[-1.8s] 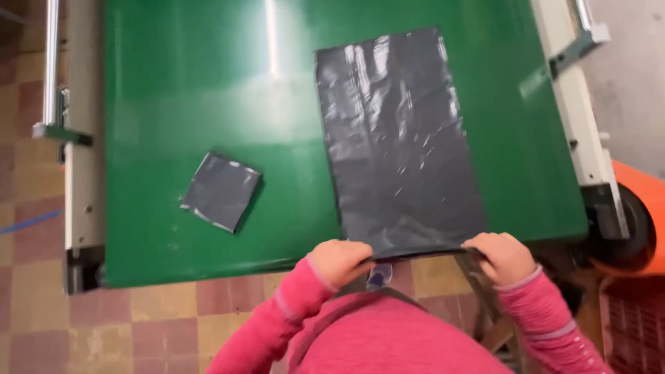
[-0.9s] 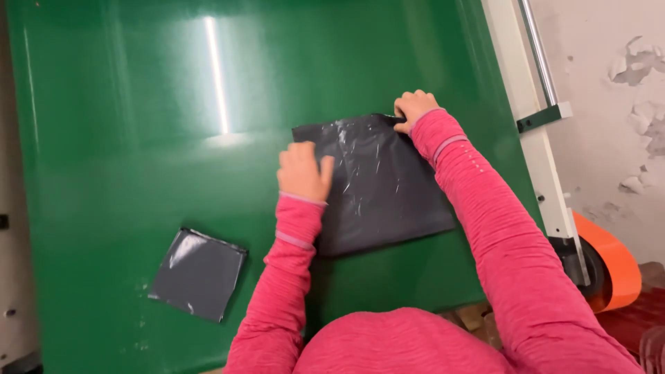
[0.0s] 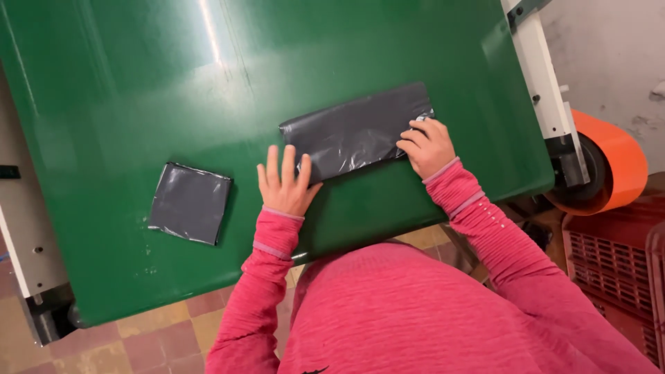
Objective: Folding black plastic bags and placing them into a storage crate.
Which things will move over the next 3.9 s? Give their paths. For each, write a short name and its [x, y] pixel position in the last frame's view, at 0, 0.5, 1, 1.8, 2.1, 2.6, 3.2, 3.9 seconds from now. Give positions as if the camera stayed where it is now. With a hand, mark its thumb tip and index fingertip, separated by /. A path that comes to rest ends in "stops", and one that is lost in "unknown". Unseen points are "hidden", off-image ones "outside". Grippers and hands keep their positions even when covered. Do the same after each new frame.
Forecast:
black plastic bag: [356, 133] [382, 141] [393, 139] [211, 216] [222, 227] [376, 311] [608, 329] hidden
folded black plastic bag: [190, 204] [190, 204] [190, 204] [217, 239] [219, 231] [368, 283] [591, 325] hidden
left hand: [316, 180]/[305, 156] [362, 150]/[360, 162] [367, 129]/[352, 125] [186, 210]/[167, 209] [207, 210]/[189, 200] [362, 346]/[357, 349] [370, 354]/[372, 352] [240, 365]/[226, 353]
right hand: [409, 147]/[401, 143] [376, 191]/[365, 183] [409, 156]/[407, 153] [222, 228]/[232, 204] [222, 238]/[245, 188] [402, 313]/[419, 297] [634, 359]/[649, 370] [238, 348]/[230, 329]

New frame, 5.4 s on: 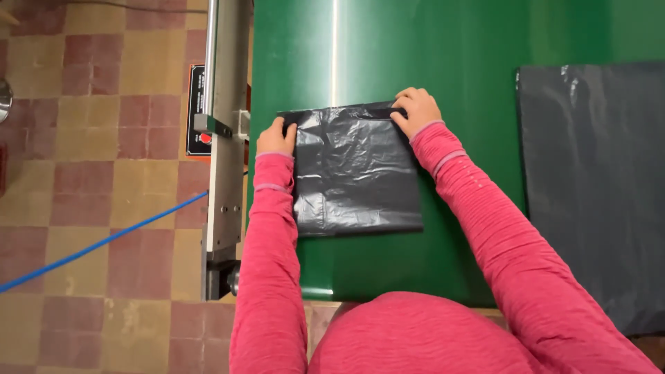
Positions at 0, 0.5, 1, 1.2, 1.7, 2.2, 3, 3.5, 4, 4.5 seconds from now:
black plastic bag: [353, 169] [349, 187] [348, 222] [362, 210] [385, 195] [312, 227] stops
black plastic bag: [597, 187] [597, 187] [597, 187] [597, 187] [597, 187] [597, 187] [560, 218] [498, 139] [522, 144] [553, 212]
left hand: [294, 124]/[282, 119] [276, 153]/[312, 155] [302, 238]/[286, 214] [318, 240]/[312, 240] [353, 180]/[342, 190] [453, 302]/[473, 292] [413, 141]/[409, 128] [401, 97]/[385, 96] [425, 130]/[443, 132] [425, 199]/[399, 168]
right hand: [392, 114]/[395, 108] [384, 151]/[381, 144] [394, 237]/[389, 235] [364, 254]/[348, 236] [400, 201]/[393, 195] [510, 335]/[529, 303] [568, 141]/[576, 127] [513, 75]/[524, 67] [506, 94]/[512, 84] [534, 204]/[532, 200]

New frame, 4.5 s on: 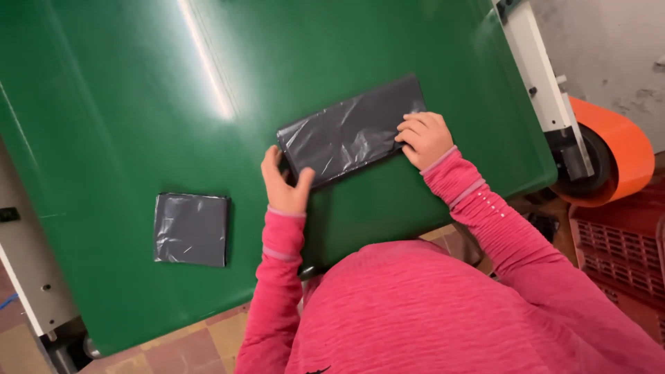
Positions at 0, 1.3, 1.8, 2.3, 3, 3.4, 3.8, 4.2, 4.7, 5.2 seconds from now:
black plastic bag: [191, 229] [191, 229] [182, 234] [214, 237] [239, 252] [540, 294] outside outside outside hidden
black plastic bag: [353, 131] [397, 135] [270, 198] [238, 205] [241, 245] [525, 281] outside outside outside hidden
left hand: [309, 169]/[275, 147] [367, 128]/[351, 126] [218, 224]/[199, 232] [218, 216]/[186, 208] [239, 239]/[226, 225] outside outside outside outside [413, 268]/[424, 246]
right hand: [406, 143]/[402, 139] [412, 150]/[417, 155] [280, 215]/[286, 189] [227, 264]/[221, 229] [260, 259]/[265, 217] [568, 328]/[567, 323] outside outside outside [438, 276]/[465, 258]

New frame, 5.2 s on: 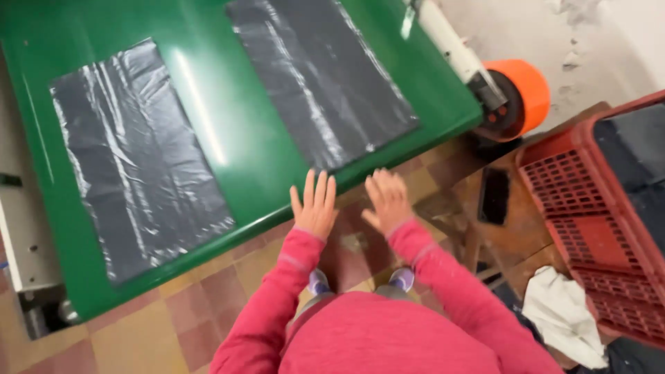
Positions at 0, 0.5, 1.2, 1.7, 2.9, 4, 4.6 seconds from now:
black plastic bag: [320, 78] [289, 119] [272, 120] [273, 118] [325, 122] [341, 116] [367, 87]
black plastic bag: [140, 161] [140, 161] [140, 161] [140, 161] [140, 161] [140, 161] [155, 156]
left hand: [337, 210]/[332, 179] [302, 201]/[298, 194] [188, 87]/[180, 88] [204, 77]/[180, 68] [309, 135]/[305, 139] [282, 145]/[272, 130] [179, 259]/[174, 238]
right hand: [363, 213]/[369, 178] [393, 158]/[388, 150] [258, 43]/[254, 27] [257, 50]/[254, 40] [320, 152]/[309, 141] [299, 144]/[283, 111] [260, 213]/[243, 210]

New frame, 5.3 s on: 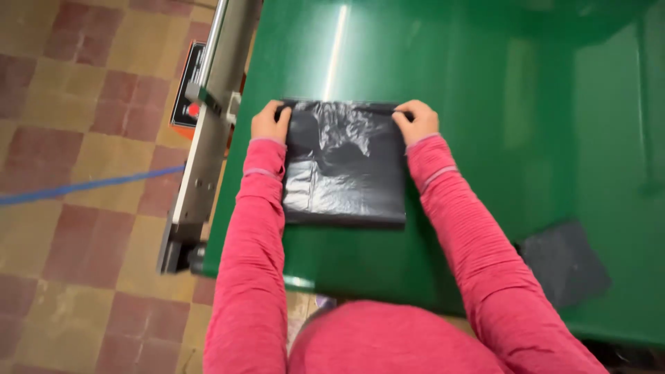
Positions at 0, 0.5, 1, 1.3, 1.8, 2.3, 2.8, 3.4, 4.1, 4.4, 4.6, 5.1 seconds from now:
black plastic bag: [566, 264] [566, 264] [566, 264] [566, 264] [566, 264] [566, 264] [566, 264] [566, 258] outside outside outside hidden
black plastic bag: [345, 163] [340, 166] [326, 178] [328, 189] [363, 205] [377, 211] [491, 257] [575, 274] outside outside outside hidden
left hand: [289, 108]/[283, 103] [288, 102]/[283, 100] [246, 130]/[287, 136] [276, 186]/[256, 162] [329, 256]/[327, 251] [364, 192]/[349, 190] [490, 258]/[476, 248] [578, 260]/[568, 241] outside outside [554, 366]/[565, 359] [462, 357]/[482, 323]
right hand: [396, 112]/[398, 110] [375, 116]/[384, 103] [376, 172]/[376, 171] [371, 220]/[370, 216] [332, 255]/[321, 244] [393, 226]/[387, 219] [503, 270]/[518, 265] [596, 290]/[637, 295] outside outside outside [491, 361]/[526, 330]

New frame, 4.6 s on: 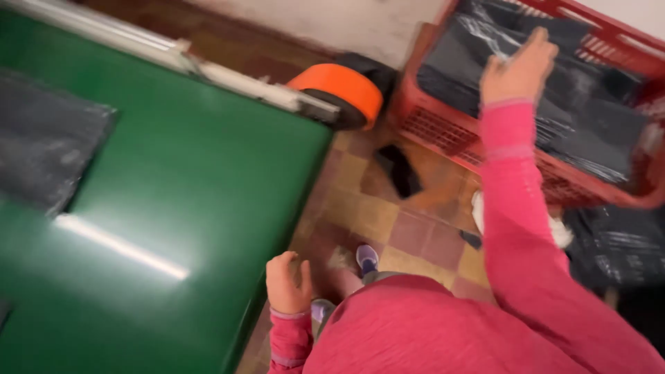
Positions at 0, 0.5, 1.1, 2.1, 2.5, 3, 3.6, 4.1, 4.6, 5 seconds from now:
black plastic bag: [50, 143] [50, 143] [185, 281] [192, 240] [175, 269] [168, 270] [203, 264] [236, 255] [243, 245] [243, 245]
left hand: [302, 259]/[293, 252] [299, 311]/[262, 288] outside/[228, 363] [97, 262]/[96, 268] [104, 307]/[141, 267] [181, 313]/[132, 311] [229, 316]/[224, 312] [197, 263]/[196, 268] outside outside
right hand: [498, 58]/[542, 26] [310, 290]/[278, 257] [326, 248]/[315, 241] [158, 196]/[151, 181] [161, 231]/[152, 231] [222, 245]/[214, 248] [237, 302]/[213, 297] [274, 249]/[267, 239] [248, 307]/[227, 283] outside

